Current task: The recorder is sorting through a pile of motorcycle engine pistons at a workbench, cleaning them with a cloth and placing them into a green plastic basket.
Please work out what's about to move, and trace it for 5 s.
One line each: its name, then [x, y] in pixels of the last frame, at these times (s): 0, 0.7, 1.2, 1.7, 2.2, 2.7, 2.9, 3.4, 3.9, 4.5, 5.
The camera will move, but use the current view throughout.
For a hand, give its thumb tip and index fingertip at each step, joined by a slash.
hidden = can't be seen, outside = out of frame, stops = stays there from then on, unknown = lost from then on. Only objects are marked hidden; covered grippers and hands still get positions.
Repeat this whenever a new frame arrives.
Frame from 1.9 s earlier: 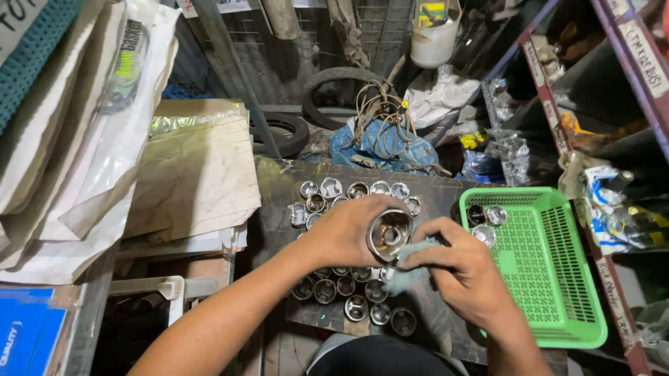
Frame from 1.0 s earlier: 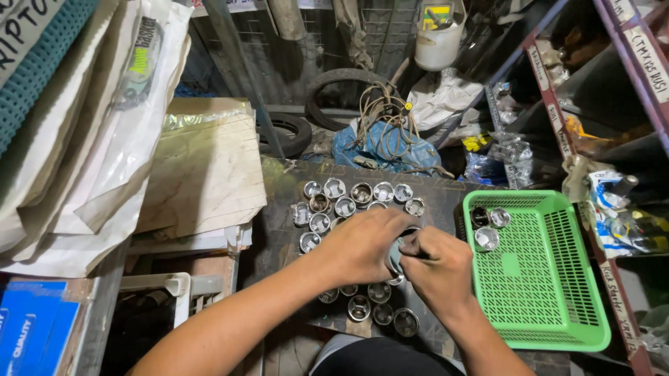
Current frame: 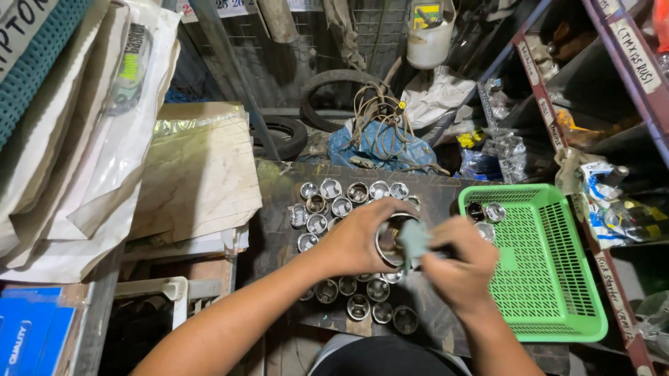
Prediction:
grey-green cleaning cloth: [413, 242] [454, 227] [419, 221] [401, 244] [436, 202] [446, 189] [450, 197] [464, 199] [438, 201] [448, 207] [461, 204]
large piston with brown-stained interior: [395, 239] [402, 241] [385, 227] [396, 263] [377, 206] [402, 218] [412, 211] [410, 222] [408, 237] [413, 234] [445, 241]
left hand: [401, 266]/[414, 212] [415, 281]/[419, 216] [402, 262]/[398, 211] [407, 267]/[403, 250] [379, 180]/[381, 197] [403, 222]/[404, 208] [396, 214]/[408, 210] [388, 205]/[408, 216] [402, 222]/[408, 236] [410, 237]/[417, 232] [432, 226]/[427, 211]
right hand: [424, 239]/[430, 248] [481, 216]/[475, 204] [447, 210]/[447, 206] [418, 250]/[418, 269] [466, 197]/[449, 200] [405, 212]/[403, 199] [402, 221]/[421, 192] [430, 215]/[436, 200] [410, 223]/[412, 203] [422, 240]/[411, 205] [458, 224]/[440, 202]

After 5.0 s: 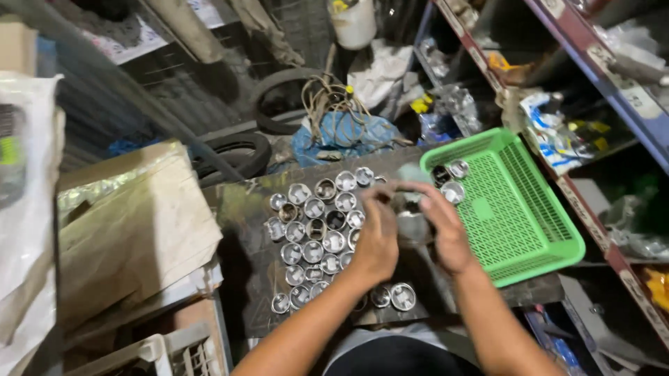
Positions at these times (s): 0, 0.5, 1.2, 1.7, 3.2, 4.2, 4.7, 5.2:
grey-green cleaning cloth: [414, 180] [471, 178] [484, 237] [479, 187] [397, 228] [357, 224] [365, 213] [377, 247]
large piston with brown-stained interior: [412, 219] [455, 205] [474, 198] hidden [472, 187] stops
small dull silver piston: [380, 185] [380, 185] [380, 185] [380, 185] [368, 239] [366, 240] [353, 228] [360, 244]
left hand: [394, 208]/[388, 194] [426, 186]/[441, 181] [479, 205]/[471, 189] [457, 216]/[458, 207] [383, 256]/[365, 241] [368, 262]/[356, 250] [360, 247]/[345, 246] [359, 265]/[348, 260]
right hand: [415, 201]/[395, 183] [477, 182]/[454, 175] [476, 206]/[483, 204] [468, 185]/[468, 175] [406, 207]/[405, 190] [374, 216]/[372, 237] [373, 240]/[361, 209] [381, 238]/[369, 229]

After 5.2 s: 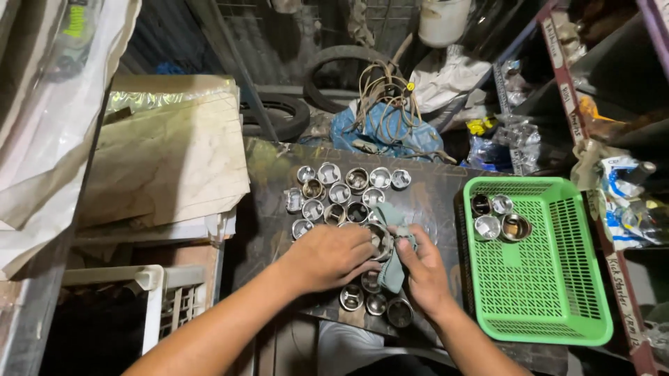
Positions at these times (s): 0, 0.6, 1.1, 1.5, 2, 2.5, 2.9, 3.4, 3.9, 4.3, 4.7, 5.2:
grey-green cleaning cloth: [394, 251] [401, 249] [400, 235] [408, 235] [383, 250] [422, 220] [387, 247] [412, 252] [401, 265] [389, 263] [424, 297] [491, 301]
small dull silver piston: [379, 242] [387, 234] [379, 227] [390, 238] [384, 228] [374, 223] [381, 232] [403, 255] [392, 261] [385, 260] [419, 278] [497, 271]
left hand: [376, 263]/[366, 254] [372, 250]/[366, 237] [375, 248]/[376, 231] [380, 259]/[372, 248] [381, 253]/[369, 236] [375, 230]/[368, 227] [382, 238]/[383, 224] [400, 266]/[403, 257] [386, 288]/[380, 274] [357, 271]/[379, 256] [379, 285]/[394, 274] [469, 289]/[466, 264]
right hand: [402, 244]/[391, 230] [414, 231]/[405, 217] [389, 246]/[390, 219] [413, 205]/[406, 208] [405, 218]/[375, 222] [456, 195]/[419, 194] [416, 215]/[389, 222] [424, 222]/[398, 224] [415, 225]/[397, 236] [407, 229]/[394, 225] [413, 261]/[410, 266] [496, 280]/[498, 280]

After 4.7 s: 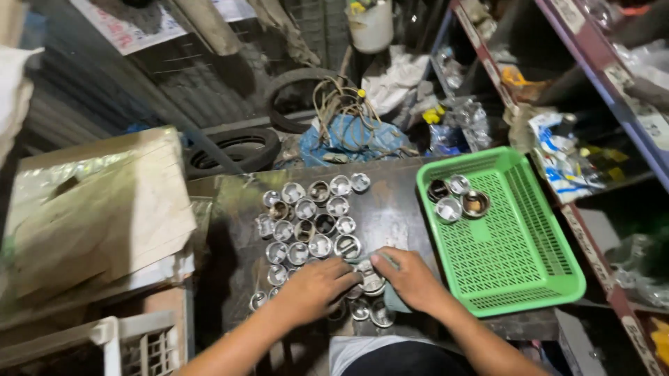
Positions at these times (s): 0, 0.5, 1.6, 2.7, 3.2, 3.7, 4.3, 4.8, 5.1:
grey-green cleaning cloth: [394, 292] [473, 281] [381, 293] [362, 208] [375, 232] [360, 234] [342, 247] [352, 236] [338, 259]
small dull silver piston: [369, 277] [455, 254] [452, 232] stops
small shiny silver piston: [366, 267] [366, 267] [366, 267] [364, 238] [356, 253] [341, 241] [330, 233] [324, 230] [330, 237]
left hand: [346, 292]/[358, 277] [445, 274]/[437, 250] [374, 331]/[372, 325] [357, 262]/[347, 232] [334, 277]/[335, 245] [338, 264]/[331, 219] [319, 239]/[332, 216] [333, 257]/[317, 214] [317, 259]/[325, 231]
right hand: [375, 260]/[377, 266] [473, 258]/[476, 259] [379, 289]/[380, 276] [375, 233]/[373, 203] [381, 230]/[372, 229] [348, 250]/[341, 238] [330, 253]/[327, 230] [368, 208]/[344, 221] [350, 239]/[346, 225]

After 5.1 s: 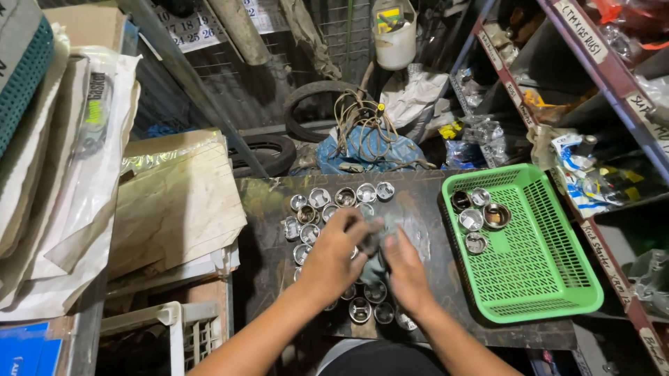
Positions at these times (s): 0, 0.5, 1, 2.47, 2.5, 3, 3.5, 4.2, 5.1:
grey-green cleaning cloth: [376, 259] [394, 276] [436, 266] [459, 256] [444, 258] [390, 268] [401, 261] hidden [422, 238]
small shiny silver piston: [370, 238] [379, 248] [423, 259] [502, 243] stops
large silver piston: [380, 248] [380, 248] [380, 248] [380, 248] [380, 248] [380, 248] [380, 248] [382, 255] [398, 234]
left hand: [364, 256]/[376, 231] [385, 272]/[379, 232] [419, 284]/[436, 228] [448, 282]/[445, 275] [439, 282]/[437, 276] [376, 296]/[375, 290] [386, 276]/[381, 272] [385, 293]/[389, 292] [394, 213]/[397, 204]
right hand: [392, 241]/[384, 228] [400, 242]/[386, 253] [417, 267]/[419, 266] [451, 256]/[447, 249] [439, 259]/[435, 250] [389, 270]/[387, 247] [399, 266]/[405, 256] [398, 251]/[400, 253] [406, 238]/[412, 234]

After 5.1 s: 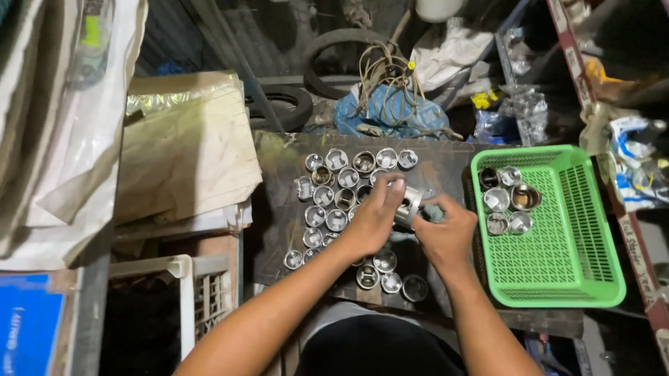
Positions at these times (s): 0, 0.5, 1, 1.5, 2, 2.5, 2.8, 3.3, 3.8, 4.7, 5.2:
grey-green cleaning cloth: [429, 214] [410, 228] [400, 227] [405, 222] [412, 217] [391, 194] [403, 224] [407, 230] [402, 231] [405, 233] [395, 223]
large silver piston: [406, 206] [381, 226] [369, 222] [365, 211] [365, 206] [365, 210] [371, 218] [376, 224] [371, 222] stops
left hand: [402, 184]/[406, 176] [363, 199]/[385, 199] [372, 199]/[374, 197] [360, 178]/[370, 186] [383, 202]/[381, 183] [350, 171]/[383, 188] [356, 176]/[389, 200] [376, 195]/[388, 198] [371, 193]/[382, 198] [364, 191]/[383, 195] [366, 188]/[386, 194]
right hand: [411, 213]/[418, 209] [384, 231]/[390, 206] [378, 229]/[381, 199] [389, 212]/[384, 191] [428, 187]/[427, 167] [393, 225]/[375, 202] [384, 232]/[380, 222] [389, 235]/[425, 242] [382, 226]/[382, 219] [383, 231]/[398, 223] [381, 229]/[381, 226]

